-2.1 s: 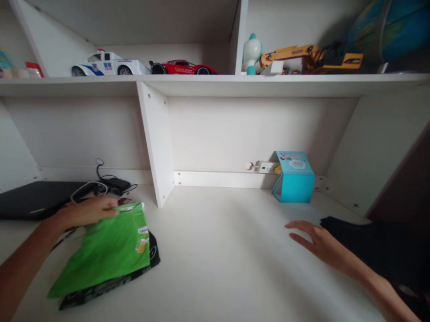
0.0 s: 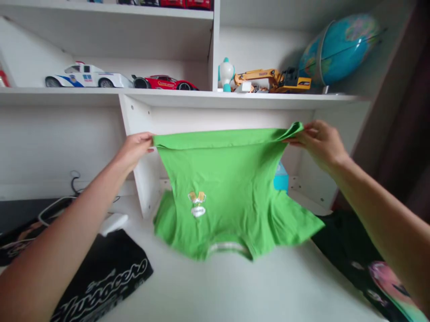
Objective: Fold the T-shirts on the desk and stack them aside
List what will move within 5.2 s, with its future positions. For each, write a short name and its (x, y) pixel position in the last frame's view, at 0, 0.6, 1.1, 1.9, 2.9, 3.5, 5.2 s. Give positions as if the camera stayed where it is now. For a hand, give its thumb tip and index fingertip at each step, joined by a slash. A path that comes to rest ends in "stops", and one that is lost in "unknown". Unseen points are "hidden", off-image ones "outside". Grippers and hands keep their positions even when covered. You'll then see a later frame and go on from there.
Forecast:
green T-shirt with beer mug print: (225, 192) (231, 251) (231, 251) (231, 251) (228, 246) (227, 248) (241, 263)
left hand: (160, 142)/(162, 142) (188, 251)/(198, 243) (201, 214)/(196, 209) (212, 206)/(206, 197) unknown
right hand: (296, 132)/(298, 134) (294, 235)/(284, 237) (249, 248)/(247, 233) (244, 206)/(247, 200) (260, 201)/(262, 200) (233, 210)/(235, 203) unknown

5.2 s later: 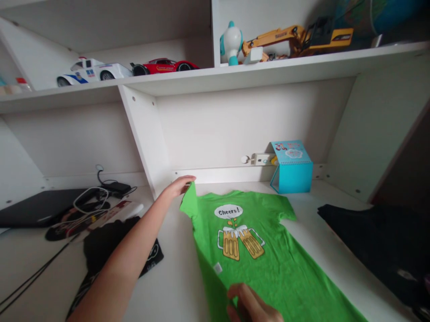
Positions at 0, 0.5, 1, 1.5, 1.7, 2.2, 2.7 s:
green T-shirt with beer mug print: (250, 258) (261, 260) (254, 255) (250, 245) (250, 248) (252, 253) hidden
left hand: (197, 179)/(196, 181) (228, 186)/(227, 186) (214, 205)/(213, 198) (218, 203)/(216, 196) unknown

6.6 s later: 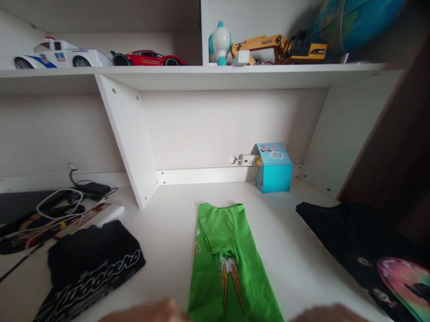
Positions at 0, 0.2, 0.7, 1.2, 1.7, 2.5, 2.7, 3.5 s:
green T-shirt with beer mug print: (228, 267) (230, 236) (225, 233) (234, 191) (232, 237) (241, 239) (241, 253) (238, 264)
left hand: (195, 298)/(198, 293) (210, 211)/(206, 213) (208, 205)/(207, 203) (203, 187)/(207, 183) (244, 275)/(246, 250) (206, 237)/(227, 235) (211, 231)/(222, 220) (211, 246)/(212, 231)

